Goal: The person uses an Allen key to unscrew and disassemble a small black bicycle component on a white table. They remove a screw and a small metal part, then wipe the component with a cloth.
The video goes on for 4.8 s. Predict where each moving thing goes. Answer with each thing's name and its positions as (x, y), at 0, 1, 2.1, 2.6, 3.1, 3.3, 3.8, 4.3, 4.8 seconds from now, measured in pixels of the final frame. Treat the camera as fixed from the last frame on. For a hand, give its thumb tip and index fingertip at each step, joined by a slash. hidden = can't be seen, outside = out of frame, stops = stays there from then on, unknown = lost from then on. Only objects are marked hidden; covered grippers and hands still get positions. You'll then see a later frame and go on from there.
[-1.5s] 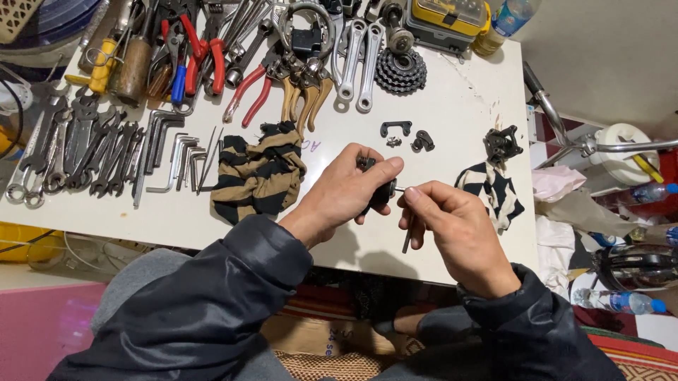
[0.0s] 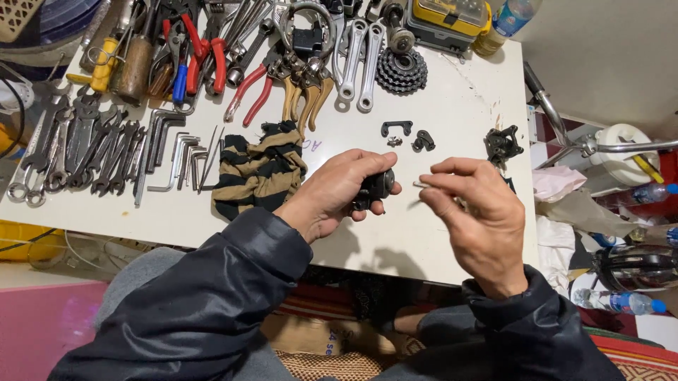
black brake caliper body: (375, 186) (381, 171) (377, 192) stops
silver Allen key: (422, 186) (411, 229) (412, 199) (427, 181) (416, 186) stops
left hand: (395, 153)/(387, 169) (401, 171)/(396, 152) (401, 167)/(395, 169) (392, 157)/(392, 162) (394, 163)/(395, 167) stops
right hand: (422, 187)/(424, 178) (409, 195)/(407, 200) (415, 189)/(410, 185) (404, 189)/(410, 178) (399, 188)/(401, 173) (396, 191)/(402, 165) (395, 192)/(400, 170) (396, 194)/(404, 166) (396, 194)/(403, 177)

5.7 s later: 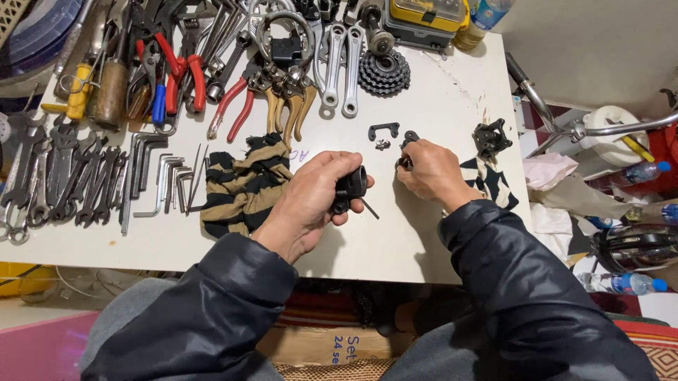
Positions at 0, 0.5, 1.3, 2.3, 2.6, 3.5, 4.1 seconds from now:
black brake caliper body: (351, 186) (354, 185) (359, 180) (379, 172) (383, 172) (382, 173) (376, 174)
silver Allen key: hidden hidden (398, 186) hidden hidden (411, 234) (407, 237)
left hand: (357, 156)/(358, 164) (359, 155)/(361, 163) (352, 150)/(361, 150) (368, 156)/(368, 128) (375, 157)/(381, 139) (383, 169)/(384, 138) (378, 174)/(383, 145)
right hand: (401, 168)/(406, 157) (406, 166)/(408, 155) (367, 207)/(375, 171) (395, 184)/(387, 164) (399, 185)/(391, 169) (399, 183)/(390, 169) (392, 186)/(386, 172)

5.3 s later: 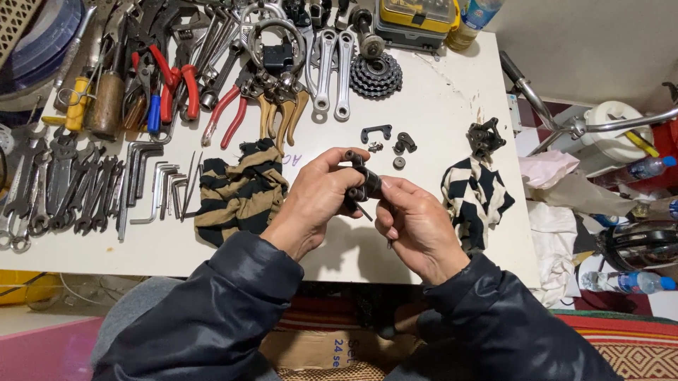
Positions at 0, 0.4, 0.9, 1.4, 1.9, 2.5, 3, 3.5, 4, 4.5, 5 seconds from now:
black brake caliper body: (362, 180) (365, 181) (364, 183) (369, 181) (338, 174) (327, 225) (305, 207) stops
silver Allen key: (389, 239) (389, 222) (389, 226) (392, 227) (391, 225) (396, 233) (400, 232) (397, 234) (403, 233) (402, 230) (397, 226)
small silver metal piston: hidden hidden hidden hidden (387, 180) (389, 189) (391, 190) (390, 192) (398, 192) stops
left hand: (361, 181)/(370, 156) (362, 181)/(368, 160) (362, 180)/(371, 161) (374, 178)/(384, 158) (337, 173)/(345, 156) (318, 234)/(330, 216) (270, 212)/(276, 186) (273, 192)/(270, 188) (271, 189)/(264, 192) (354, 173)/(349, 175) (368, 158)/(366, 162)
right hand: (386, 185)/(373, 182) (389, 184)/(371, 176) (386, 185)/(374, 178) (395, 185)/(386, 178) (395, 178)/(385, 176) (396, 185)/(388, 187) (398, 186)/(389, 187) (396, 188)/(390, 187) (404, 189)/(397, 189) stops

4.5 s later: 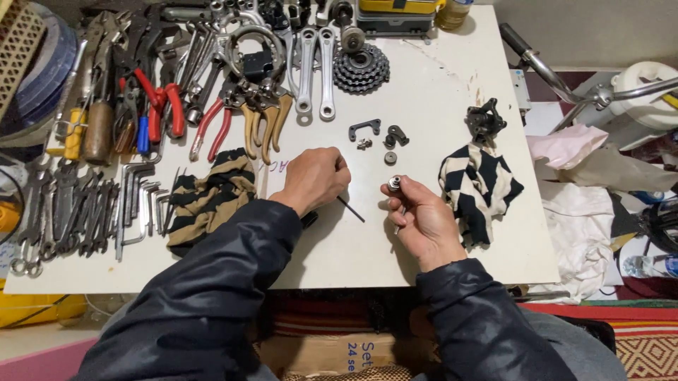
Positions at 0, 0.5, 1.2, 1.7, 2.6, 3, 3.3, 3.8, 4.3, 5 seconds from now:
silver Allen key: (399, 224) (396, 219) (390, 226) (394, 225) hidden hidden hidden hidden hidden (422, 191)
white and black striped cloth: (479, 192) (479, 192) (479, 192) (479, 192) (479, 192) (479, 192) (479, 192) (479, 192) (479, 192) (468, 201)
small silver metal piston: (394, 183) (393, 183) (384, 183) (376, 180) (377, 169) (375, 166) stops
left hand: (344, 170)/(341, 173) (360, 154)/(359, 157) (383, 191)/(383, 172) (384, 188)/(381, 175) (376, 180)/(372, 165) (377, 178)/(369, 154) (347, 164)/(334, 149) (285, 246)/(271, 205) (312, 238)/(295, 201) (313, 232)/(297, 199)
right hand: (400, 177)/(396, 181) (398, 179)/(395, 184) (391, 179)/(390, 186) (387, 179)/(381, 180) (425, 174)/(412, 162) (411, 183)/(412, 179) (407, 176)/(410, 164) (374, 175)/(375, 161) (382, 160)/(384, 147) (478, 200)/(500, 189)

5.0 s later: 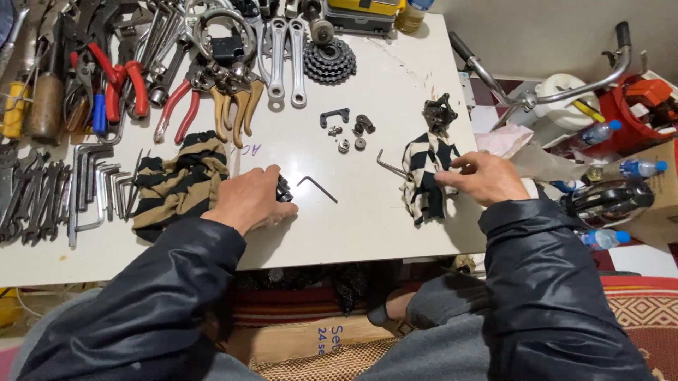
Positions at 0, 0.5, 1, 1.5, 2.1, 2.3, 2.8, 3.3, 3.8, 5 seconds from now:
black brake caliper body: (282, 189) (280, 185) (264, 162) (204, 135) (197, 152) (189, 153) (204, 133) (228, 143) (212, 133) (299, 167)
black Allen key: (319, 187) (319, 187) (319, 187) (319, 187) (326, 186) (371, 172) (399, 178) stops
brown and black striped cloth: (180, 183) (180, 183) (180, 183) (180, 183) (180, 183) (180, 183) (180, 183) (155, 187) (234, 196) (308, 158)
white and black striped cloth: (429, 176) (427, 175) (446, 166) (426, 213) (435, 175) stops
left hand: (289, 208)/(272, 179) (302, 207)/(279, 180) (261, 141)/(269, 143) (180, 107)/(202, 122) (180, 112)/(193, 140) (169, 114)/(181, 144) (167, 89)/(192, 128) (190, 110)/(211, 121) (158, 92)/(188, 115) (280, 122)/(292, 145)
right hand: (438, 175)/(454, 167) (431, 167)/(437, 157) (461, 156)/(464, 155) (396, 140)/(400, 131) (336, 194)/(344, 190) (380, 182)/(391, 179) (323, 188)/(327, 171) (224, 201)/(222, 197) (258, 176)/(260, 173) (302, 162)/(309, 134)

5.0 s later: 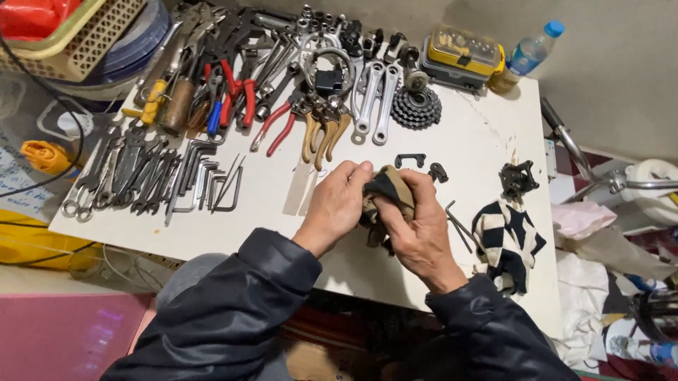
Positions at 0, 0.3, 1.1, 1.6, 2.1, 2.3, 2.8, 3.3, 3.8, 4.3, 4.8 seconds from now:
black brake caliper body: (368, 201) (367, 203) (366, 209) (371, 204) (375, 199) (369, 200) (370, 193) (371, 186) (379, 203) (388, 220) (392, 222)
brown and black striped cloth: (388, 201) (407, 201) (389, 192) (380, 203) (385, 202) (378, 202) (379, 204) (398, 201) (405, 205) (445, 209) (438, 202)
left hand: (368, 161)/(369, 181) (368, 175)/(370, 185) (361, 171)/(359, 184) (366, 170)/(364, 180) (363, 163)/(363, 176) (358, 166)/(359, 182) (361, 169)/(359, 182) (361, 158)/(365, 176) (370, 170)/(367, 193) (382, 177)/(380, 202) (391, 178)/(385, 206)
right hand: (379, 202)/(392, 178) (395, 182)/(395, 178) (384, 212)/(380, 204) (389, 204)/(389, 193) (404, 182)/(391, 184) (379, 205)/(387, 194) (376, 208)/(387, 201) (390, 200)/(393, 188) (384, 195)/(390, 193) (398, 186)/(400, 182) (402, 189)/(408, 181)

